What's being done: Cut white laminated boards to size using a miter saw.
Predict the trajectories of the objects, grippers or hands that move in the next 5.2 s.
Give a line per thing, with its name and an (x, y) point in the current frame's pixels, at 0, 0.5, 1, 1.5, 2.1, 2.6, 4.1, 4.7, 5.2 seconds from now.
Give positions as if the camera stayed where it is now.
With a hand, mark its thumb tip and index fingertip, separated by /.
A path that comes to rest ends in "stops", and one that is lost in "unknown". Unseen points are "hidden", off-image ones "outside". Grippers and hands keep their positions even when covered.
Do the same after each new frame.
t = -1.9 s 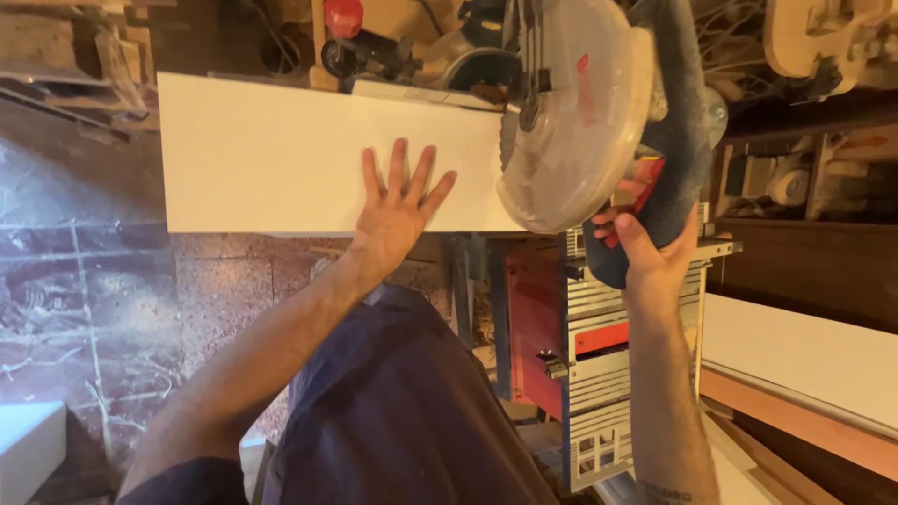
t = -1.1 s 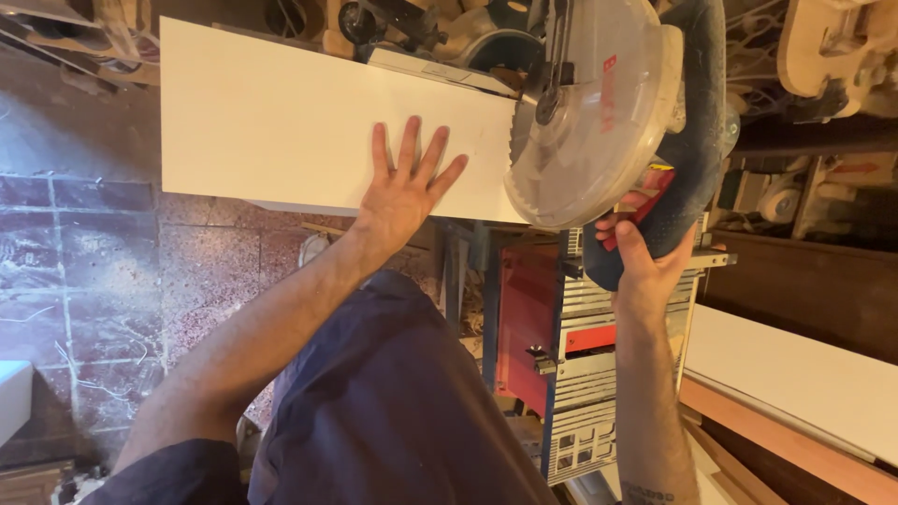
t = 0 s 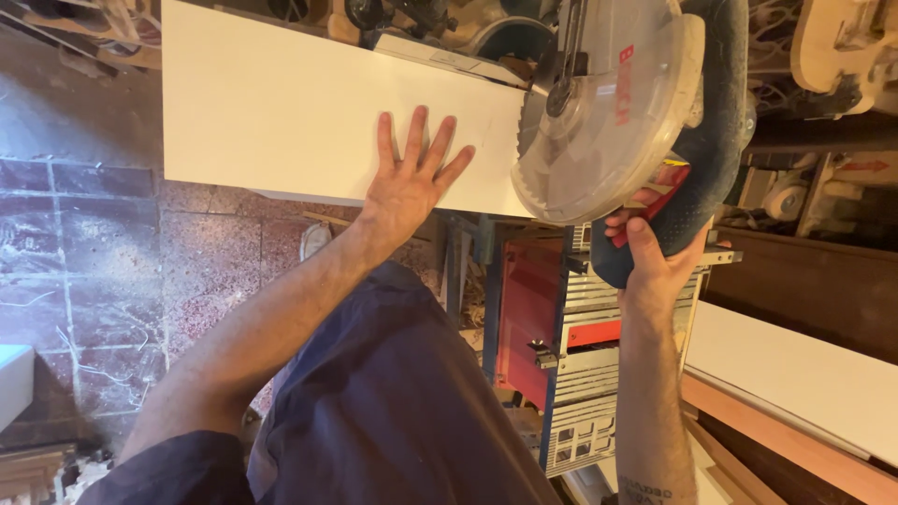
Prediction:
miter saw head with blade guard and handle: (631, 112) (632, 114) (633, 113) (636, 113) (634, 115) (634, 115) (698, 93) (647, 111) (634, 115)
left hand: (430, 181)/(468, 150) (439, 170)/(472, 144) (438, 168)/(471, 141) (396, 165)/(472, 135) (394, 169)/(470, 134) (396, 165)/(471, 134) (421, 162)/(474, 123) (428, 161)/(476, 122) (421, 171)/(475, 121)
right hand: (631, 217)/(665, 196) (632, 217)/(669, 195) (631, 218)/(667, 197) (639, 214)/(662, 192) (637, 214)/(663, 189) (636, 214)/(652, 195) (741, 167)/(764, 130) (650, 211)/(684, 182) (633, 213)/(663, 197)

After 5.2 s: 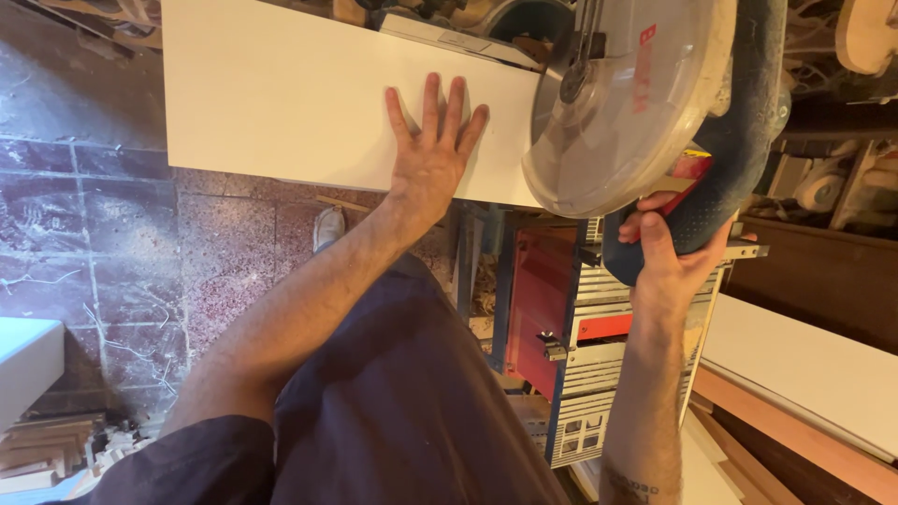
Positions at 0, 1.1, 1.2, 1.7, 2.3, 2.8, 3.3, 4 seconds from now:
miter saw head with blade guard and handle: (655, 101) (644, 109) (643, 108) (643, 110) (638, 110) (635, 110) (631, 110) (628, 111)
left hand: (429, 159)/(486, 106) (435, 151)/(487, 105) (431, 153)/(488, 106) (431, 152)/(487, 106) (429, 148)/(488, 104) (429, 150)/(488, 106) (430, 150)/(489, 106) (433, 197)/(485, 114)
right hand: (650, 208)/(684, 191) (632, 212)/(660, 199) (630, 212)/(659, 201) (628, 212)/(660, 199) (621, 211)/(653, 200) (618, 211)/(657, 192) (613, 213)/(646, 201) (599, 215)/(629, 210)

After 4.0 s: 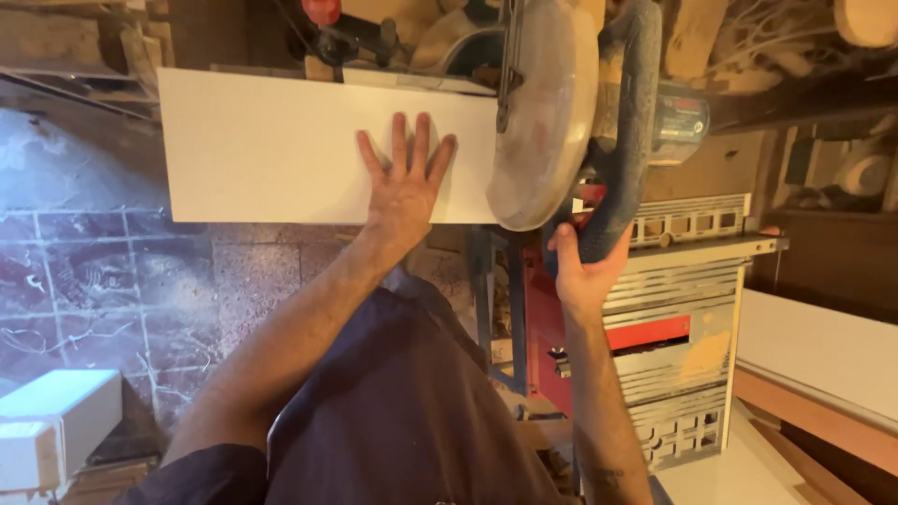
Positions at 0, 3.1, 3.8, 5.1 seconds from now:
white laminated board: (331, 151) (334, 163) (319, 160) (306, 156)
miter saw head with blade guard and handle: (575, 119) (709, 58) (569, 117) (562, 111)
left hand: (414, 222)/(449, 140) (416, 215)/(447, 166) (410, 195)/(428, 159) (405, 217)/(421, 155)
right hand: (566, 221)/(593, 213) outside (606, 216)/(639, 187) (610, 208)/(648, 170)

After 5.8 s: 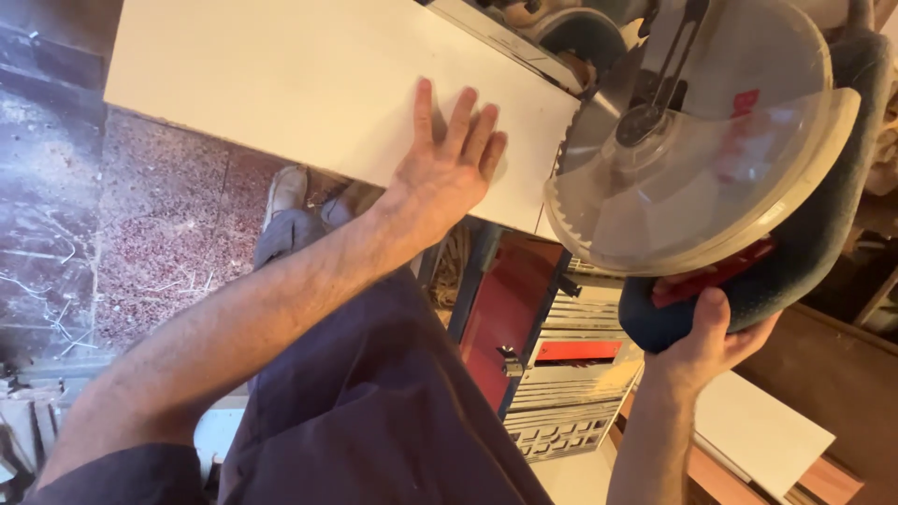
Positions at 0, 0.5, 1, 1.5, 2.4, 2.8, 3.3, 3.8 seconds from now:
white laminated board: (344, 87) (349, 78) (356, 76) stops
miter saw head with blade guard and handle: (709, 157) (715, 150) (719, 154) (723, 152) (767, 162) (787, 169) (731, 173) (717, 173)
left hand: (448, 204)/(499, 133) (452, 185)/(501, 127) (454, 181)/(505, 126) (456, 179)/(506, 124) (449, 168)/(501, 129) (457, 163)/(499, 131) (445, 174)/(499, 130) (449, 169)/(501, 131)
right hand: (708, 288)/(768, 247) (713, 280)/(767, 239) (719, 285)/(772, 259) (717, 285)/(775, 255) (759, 288)/(799, 248) (784, 288)/(818, 248) (721, 287)/(762, 261) (699, 285)/(742, 258)

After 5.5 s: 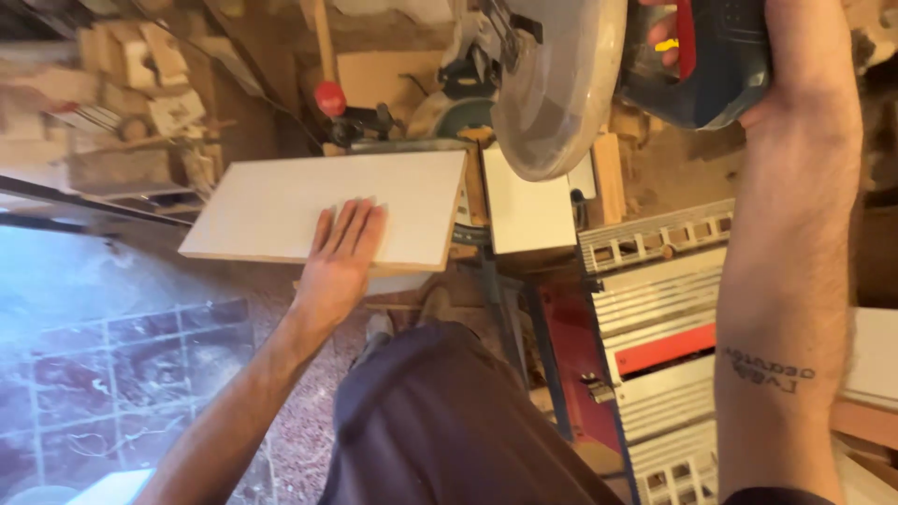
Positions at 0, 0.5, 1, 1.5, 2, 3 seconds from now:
white laminated board: (334, 209) (268, 295) (320, 362) (459, 462) outside outside
left hand: (358, 250)/(379, 212) (221, 374)/(213, 320) (273, 406)/(297, 365) (406, 469)/(433, 442) outside outside

